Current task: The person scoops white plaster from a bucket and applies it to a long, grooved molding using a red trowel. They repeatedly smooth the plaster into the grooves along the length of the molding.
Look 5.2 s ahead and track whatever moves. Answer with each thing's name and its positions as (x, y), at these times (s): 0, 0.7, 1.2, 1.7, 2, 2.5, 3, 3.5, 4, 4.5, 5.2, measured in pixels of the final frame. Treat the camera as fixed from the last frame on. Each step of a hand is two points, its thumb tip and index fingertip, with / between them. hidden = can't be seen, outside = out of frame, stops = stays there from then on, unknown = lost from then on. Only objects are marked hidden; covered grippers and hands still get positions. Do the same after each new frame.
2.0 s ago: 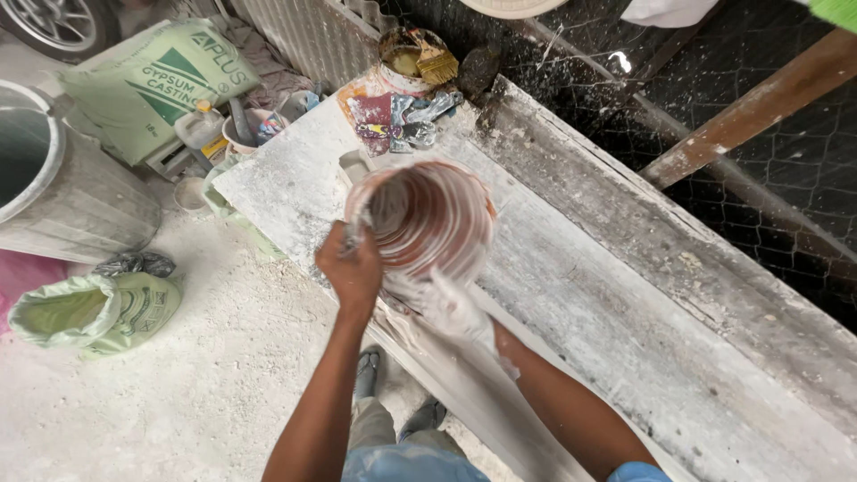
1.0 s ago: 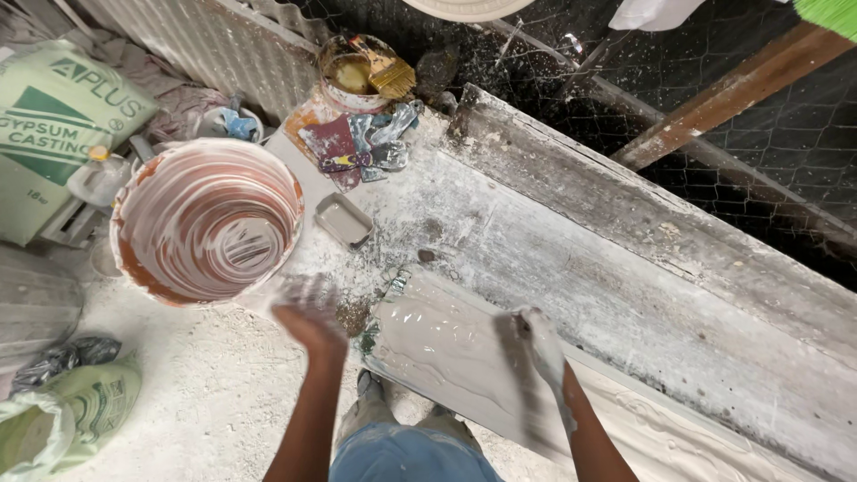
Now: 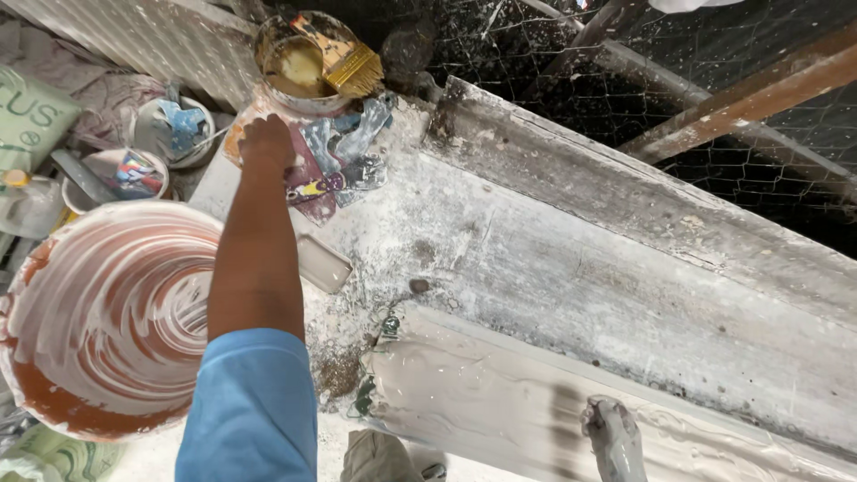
red contoured trowel plate: (308, 177) (322, 197) (273, 475) (302, 452) (412, 360) (442, 380) (387, 403) (434, 413) (454, 388) (442, 383) (432, 364)
left hand: (285, 140)/(273, 123) (267, 185)/(240, 162) outside (303, 480)/(290, 452) (416, 392)/(410, 379) (458, 422)/(441, 393) (376, 443)/(382, 406) (442, 453)/(430, 427) (471, 425)/(459, 404) (464, 417)/(447, 391) (459, 395)/(438, 363)
right hand: (606, 399)/(594, 399) (607, 364)/(599, 368) (452, 375)/(441, 365) (399, 395)/(391, 384) (457, 413)/(449, 404) (476, 417)/(465, 402) (437, 409)/(425, 382) (373, 383)/(372, 362) (481, 354)/(470, 340) (416, 305)/(416, 303) (431, 368)/(421, 373)

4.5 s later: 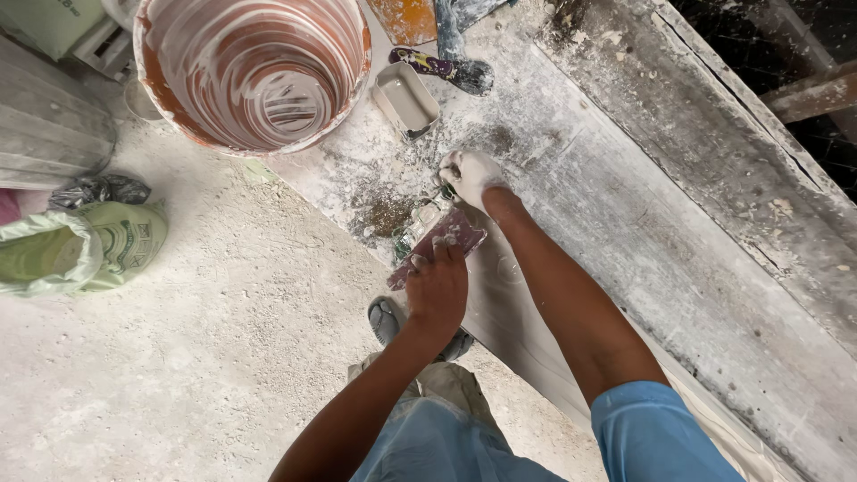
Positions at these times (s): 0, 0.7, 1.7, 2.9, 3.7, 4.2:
red contoured trowel plate: (442, 241) (438, 222) (545, 304) (764, 413) outside outside
left hand: (451, 272)/(445, 246) (453, 253)/(444, 223) (556, 337)/(532, 309) (778, 441)/(732, 409) outside outside
right hand: (440, 174)/(440, 175) (433, 237)/(422, 240) (524, 307)/(508, 295) (682, 404)/(684, 378) outside outside

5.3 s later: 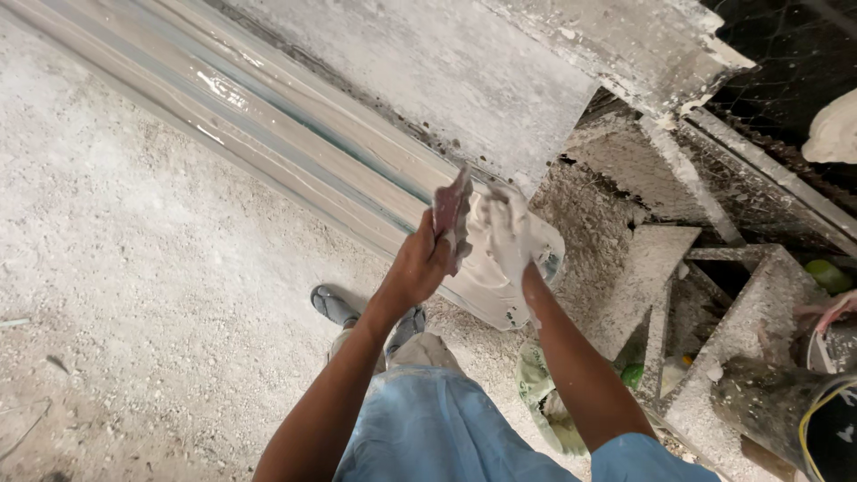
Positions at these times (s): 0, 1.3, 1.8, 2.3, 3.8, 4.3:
red contoured trowel plate: (451, 217) (370, 190) (366, 212) (263, 216) outside outside
left hand: (446, 235)/(449, 208) (364, 202)/(365, 177) (360, 226)/(361, 206) (257, 239)/(254, 214) outside outside
right hand: (490, 201)/(490, 197) (492, 255)/(501, 245) (513, 264)/(518, 227) (383, 184)/(385, 126) outside outside

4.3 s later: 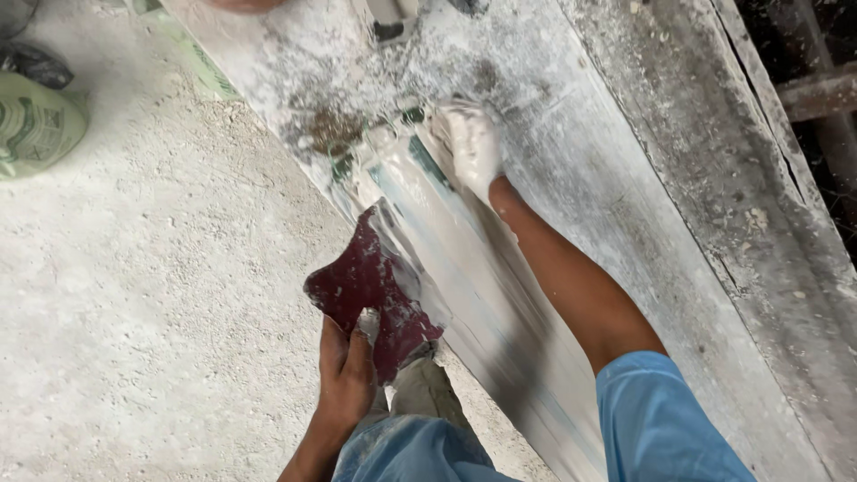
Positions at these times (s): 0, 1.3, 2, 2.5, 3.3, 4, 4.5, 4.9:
red contoured trowel plate: (374, 289) (368, 212) (444, 157) (457, 186) (508, 264) (604, 376) outside outside
left hand: (364, 321)/(369, 297) (352, 233)/(362, 211) (435, 201)/(432, 166) (474, 218)/(460, 182) (528, 298)/(503, 263) (620, 405)/(590, 376) outside outside
right hand: (451, 115)/(448, 108) (447, 143)/(462, 150) (440, 185)/(448, 167) (441, 216)/(451, 192) (478, 305)/(475, 281) (534, 354)/(537, 330) (626, 451)/(633, 423) outside

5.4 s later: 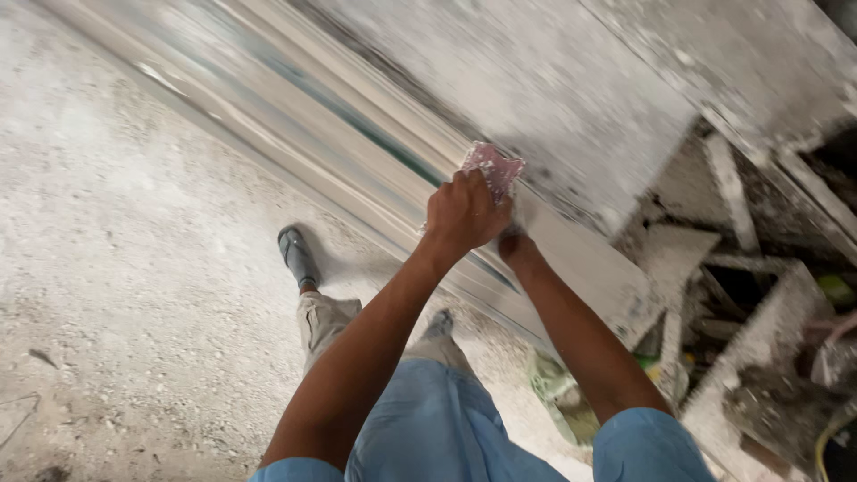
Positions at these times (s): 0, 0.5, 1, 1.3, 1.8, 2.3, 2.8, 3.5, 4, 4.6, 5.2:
red contoured trowel plate: (489, 174) (633, 279) (600, 285) (568, 306) (556, 311) (577, 304) (572, 304) (490, 321) (351, 308) (7, 223) outside
left hand: (502, 204)/(474, 193) (645, 305)/(614, 302) (601, 283)/(595, 298) (561, 308)/(564, 311) (548, 314)/(547, 326) (569, 305)/(569, 320) (565, 302)/(566, 316) (482, 325)/(491, 332) (335, 318)/(357, 315) outside/(34, 230) outside
right hand: (474, 214)/(474, 190) (572, 300)/(574, 265) (609, 322)/(629, 266) (602, 315)/(604, 282) (600, 284)/(603, 281) (624, 292)/(621, 286) (708, 271)/(701, 259) (546, 309)/(552, 259) (377, 248)/(375, 206) (84, 115)/(56, 31) outside

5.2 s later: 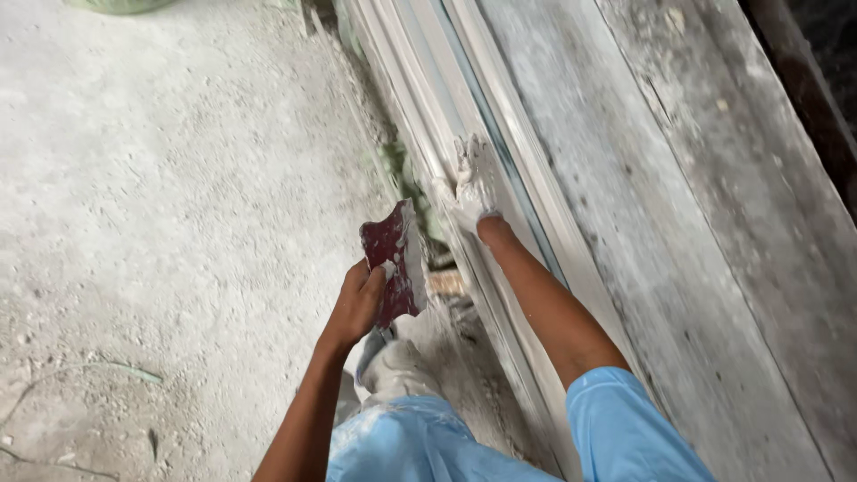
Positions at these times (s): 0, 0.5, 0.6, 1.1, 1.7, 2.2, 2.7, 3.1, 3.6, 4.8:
red contoured trowel plate: (394, 262) (362, 87) (354, 55) outside outside outside outside outside outside outside
left hand: (380, 266)/(399, 275) (345, 84)/(363, 94) (340, 57)/(351, 75) outside/(317, 7) outside outside outside/(405, 2) outside outside outside
right hand: (437, 191)/(460, 151) (424, 37)/outside (420, 24)/outside outside (386, 2)/outside (464, 34)/(455, 6) outside outside outside outside

